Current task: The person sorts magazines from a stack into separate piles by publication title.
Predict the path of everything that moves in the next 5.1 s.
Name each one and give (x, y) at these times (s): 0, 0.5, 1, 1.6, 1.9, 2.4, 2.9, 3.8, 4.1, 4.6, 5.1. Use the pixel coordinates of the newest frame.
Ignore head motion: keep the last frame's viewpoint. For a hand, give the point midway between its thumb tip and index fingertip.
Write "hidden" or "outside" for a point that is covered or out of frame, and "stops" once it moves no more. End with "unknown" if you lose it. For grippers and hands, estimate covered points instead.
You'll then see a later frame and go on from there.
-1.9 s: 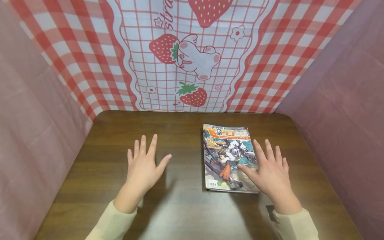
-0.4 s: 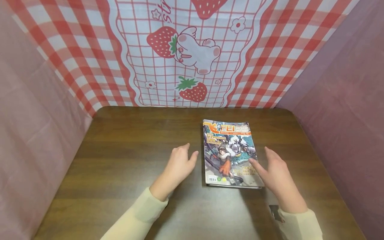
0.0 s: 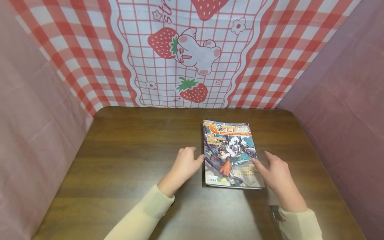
FEI magazine with orange title and anime cover: (230, 153) (230, 153) (230, 153) (231, 153) (232, 153) (233, 153) (233, 152) (238, 148) (244, 148) (253, 148) (267, 149)
left hand: (203, 151) (206, 156) (209, 162) (212, 161) (212, 161) (214, 160) (211, 162) (215, 151) (220, 150) (228, 150) (242, 149)
right hand: (262, 155) (261, 159) (260, 163) (258, 165) (259, 165) (261, 165) (259, 164) (263, 160) (268, 160) (279, 160) (292, 162)

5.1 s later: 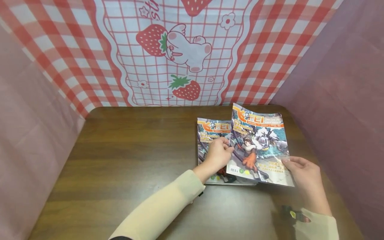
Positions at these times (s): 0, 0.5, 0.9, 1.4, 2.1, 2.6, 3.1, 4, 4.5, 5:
FEI magazine with orange title and anime cover: (260, 145) (278, 148) (284, 150) (286, 150) (287, 153) (285, 154) stops
left hand: (235, 146) (253, 149) (259, 152) (263, 153) (266, 158) unknown
right hand: (286, 158) (306, 162) (313, 164) (315, 162) (315, 164) (315, 165) (315, 165) (312, 158) (298, 154) (277, 156)

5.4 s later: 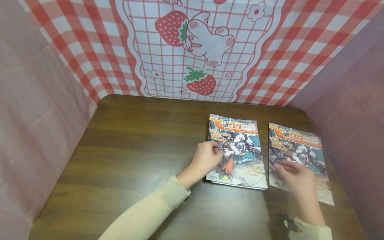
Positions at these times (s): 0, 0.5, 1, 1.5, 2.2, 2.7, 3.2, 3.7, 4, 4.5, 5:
FEI magazine with orange title and anime cover: (236, 150) (236, 150) (236, 150) (236, 150) (236, 149) (237, 151) (241, 150) (245, 148) (249, 148) (261, 149) (276, 152)
left hand: (224, 149) (210, 150) (212, 155) (214, 156) (213, 156) (218, 153) (221, 151) (223, 149) (227, 149) (238, 149) (251, 148)
right hand: (279, 162) (270, 163) (266, 166) (264, 167) (264, 167) (265, 166) (266, 165) (271, 163) (277, 163) (289, 165) (305, 169)

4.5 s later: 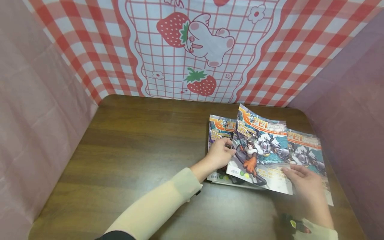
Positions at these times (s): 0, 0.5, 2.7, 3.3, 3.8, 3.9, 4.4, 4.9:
FEI magazine with orange title and anime cover: (261, 149) (275, 152) (305, 165) stops
left hand: (238, 149) (251, 149) unknown
right hand: (289, 165) (304, 169) (333, 184) (331, 187) (333, 187) (334, 187) (325, 176) (299, 169)

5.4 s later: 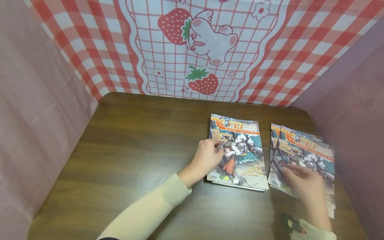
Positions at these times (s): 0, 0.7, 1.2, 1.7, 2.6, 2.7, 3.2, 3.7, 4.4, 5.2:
FEI magazine with orange title and anime cover: (237, 151) (237, 151) (237, 151) (238, 151) (242, 146) (244, 146) (257, 148) (276, 153) (300, 164) (312, 171)
left hand: (225, 146) (212, 155) (214, 162) (216, 158) (223, 151) (223, 151) (233, 151) (249, 152) (272, 157) (281, 166)
right hand: (288, 166) (273, 167) (266, 168) (266, 168) (268, 166) (269, 165) (282, 166) (303, 173) (327, 181) (343, 193)

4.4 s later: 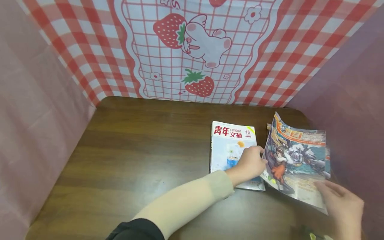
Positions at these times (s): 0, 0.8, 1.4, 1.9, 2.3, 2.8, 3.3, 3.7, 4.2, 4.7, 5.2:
FEI magazine with orange title and anime cover: (296, 163) (308, 170) (309, 171) (306, 170) stops
left hand: (268, 156) (277, 165) (275, 166) (271, 167) (265, 160) (249, 149) (223, 147) (215, 149) (215, 153) (217, 157) (215, 158)
right hand: (323, 179) (339, 191) (336, 192) (335, 196) (335, 193) (315, 174) (285, 166) (272, 164) (265, 164) (260, 165) (260, 164)

